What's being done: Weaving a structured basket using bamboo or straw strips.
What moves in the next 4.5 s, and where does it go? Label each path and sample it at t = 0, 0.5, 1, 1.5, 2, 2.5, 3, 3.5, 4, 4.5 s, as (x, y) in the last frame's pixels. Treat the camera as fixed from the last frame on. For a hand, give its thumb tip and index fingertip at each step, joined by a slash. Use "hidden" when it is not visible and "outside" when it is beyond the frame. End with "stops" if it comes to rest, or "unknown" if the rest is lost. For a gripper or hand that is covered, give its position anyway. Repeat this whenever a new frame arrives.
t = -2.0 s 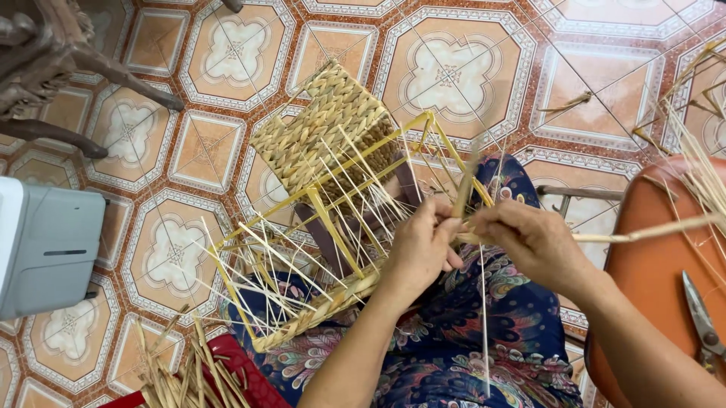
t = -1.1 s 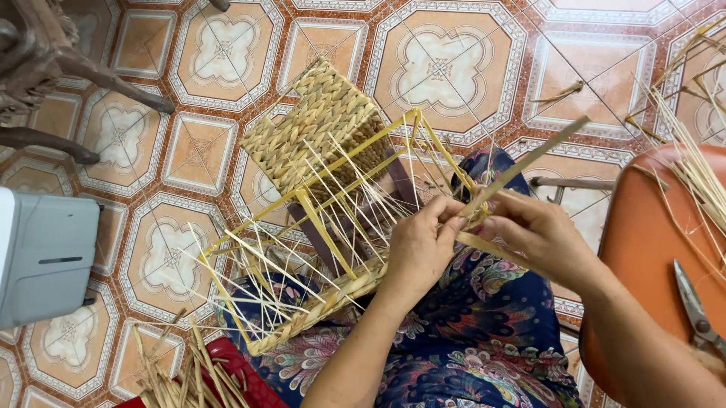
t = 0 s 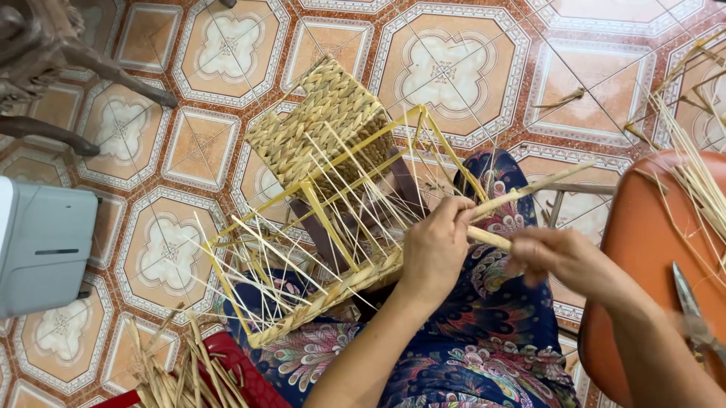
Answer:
partly woven basket with yellow wire frame: (338, 227) (335, 232) (334, 232) (334, 234) (336, 234) (339, 234) (337, 233) (337, 234) (300, 244) (283, 242)
left hand: (476, 215)/(469, 205) (484, 228)/(477, 223) (479, 220)/(464, 220) (467, 211)/(458, 200) (463, 208)/(459, 201) (477, 231)/(481, 211) (469, 215)/(472, 203) (477, 212)/(475, 204) (428, 163)/(418, 163) (104, 359)/(59, 365)
right hand: (522, 241)/(506, 239) (522, 216)/(524, 202) (476, 188)/(465, 173) (474, 172)/(453, 157) (486, 184)/(477, 166) (530, 175)/(522, 178) (609, 180)/(598, 182) (514, 187)/(508, 181) (533, 191)/(521, 180) (504, 180)/(443, 152)

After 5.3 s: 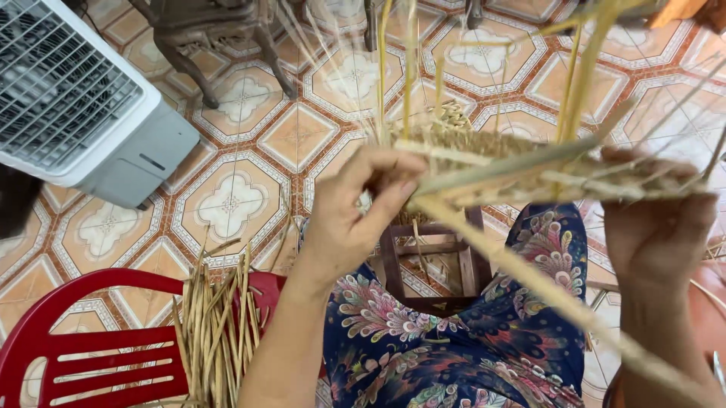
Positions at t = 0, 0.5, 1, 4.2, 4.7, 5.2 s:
partly woven basket with yellow wire frame: (533, 125) (495, 254) (470, 249) hidden hidden (437, 213)
finished woven straw basket: (445, 119) (445, 119) (445, 119) (516, 125) (506, 101) (506, 101)
left hand: (411, 190)/(409, 178) (380, 318)/(379, 310) (381, 329)/(381, 312) unknown
right hand: (701, 206)/(651, 198) (613, 326)/(585, 319) (590, 314)/(571, 304) (509, 121)/(506, 116) (721, 84)/outside (634, 297)/(611, 274)

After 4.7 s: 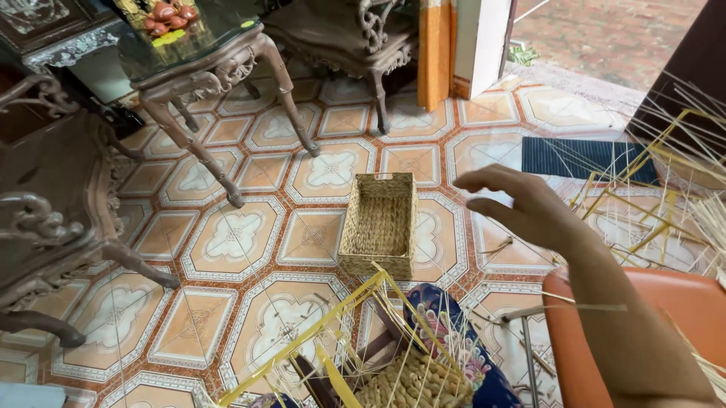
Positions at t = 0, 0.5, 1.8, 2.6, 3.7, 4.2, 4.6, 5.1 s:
partly woven basket with yellow wire frame: hidden (352, 374) (337, 353) (331, 356) (341, 350) (337, 352) (334, 353) (328, 358)
right hand: (468, 207)/(457, 183) outside outside outside outside outside outside outside

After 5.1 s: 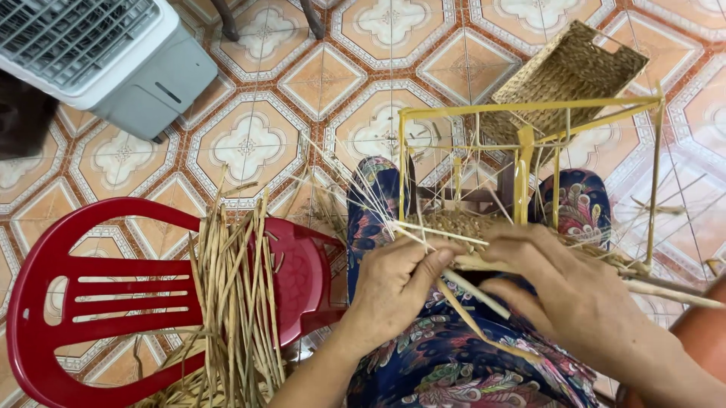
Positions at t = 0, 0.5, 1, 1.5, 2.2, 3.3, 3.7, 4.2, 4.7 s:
partly woven basket with yellow wire frame: (522, 190) (520, 191) (524, 193) (526, 191) (524, 188) (528, 188) (502, 172) (492, 165) (492, 166)
left hand: (447, 252)/(457, 248) (438, 250)/(447, 248) (449, 266)/(446, 255) (457, 289)/(464, 282) (473, 259)/(463, 261) (483, 253)/(479, 243) (334, 243)/(336, 232) (245, 261)/(239, 256) (241, 272)/(238, 266)
right hand: (491, 286)/(496, 251) (473, 333)/(488, 287) (543, 256)/(513, 257) (467, 269)/(459, 256) (501, 286)/(499, 256) (504, 275)/(519, 272) (522, 256)/(530, 247) (535, 252)/(531, 241) (513, 249)/(516, 239)

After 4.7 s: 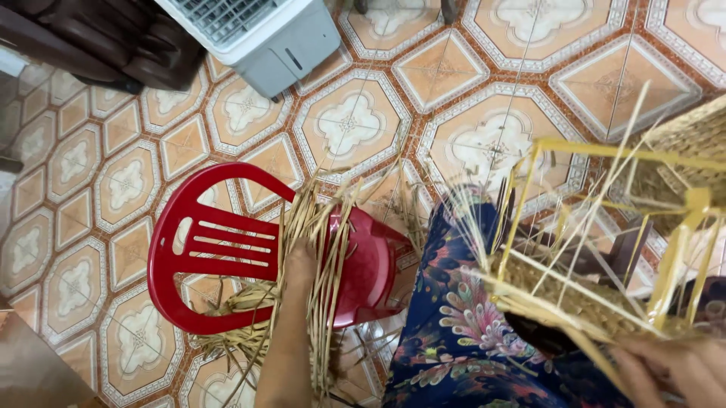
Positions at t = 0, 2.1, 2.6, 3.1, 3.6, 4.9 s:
partly woven basket with yellow wire frame: (624, 244) (722, 263) (712, 260) (706, 259) (704, 264) (694, 265)
long dried straw strip: hidden outside outside outside outside (683, 372)
left hand: (309, 249)/(307, 241) (637, 324)/(643, 304) (608, 346)/(604, 335) (603, 328)/(605, 320) (628, 351)/(635, 330) (627, 342)/(621, 332)

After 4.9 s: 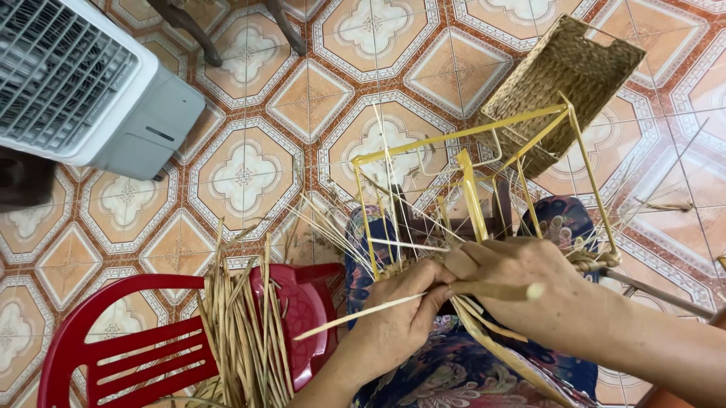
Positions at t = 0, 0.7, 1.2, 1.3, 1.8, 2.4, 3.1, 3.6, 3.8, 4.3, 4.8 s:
long dried straw strip: (499, 290) (534, 280) (542, 308) (545, 285) (492, 285) (517, 248) (587, 263) (527, 279) (505, 281) (563, 282) hidden
left hand: (449, 289)/(444, 282) (449, 292)/(445, 283) (449, 289)/(445, 281) (451, 289)/(446, 282) (449, 287)/(449, 284) (442, 286)/(443, 279) (465, 283)/(469, 254) (438, 287)/(438, 275) (449, 304)/(434, 284) (450, 272)/(442, 262) (476, 282)/(472, 268)
right hand: (470, 279)/(471, 269) (472, 287)/(471, 275) (463, 281)/(470, 260) (466, 280)/(469, 248) (506, 303)/(500, 282) (547, 297)/(547, 250) (484, 264)/(467, 240) (524, 298)/(511, 277) (531, 306)/(506, 284) (466, 323)/(462, 305) (531, 300)/(523, 274)

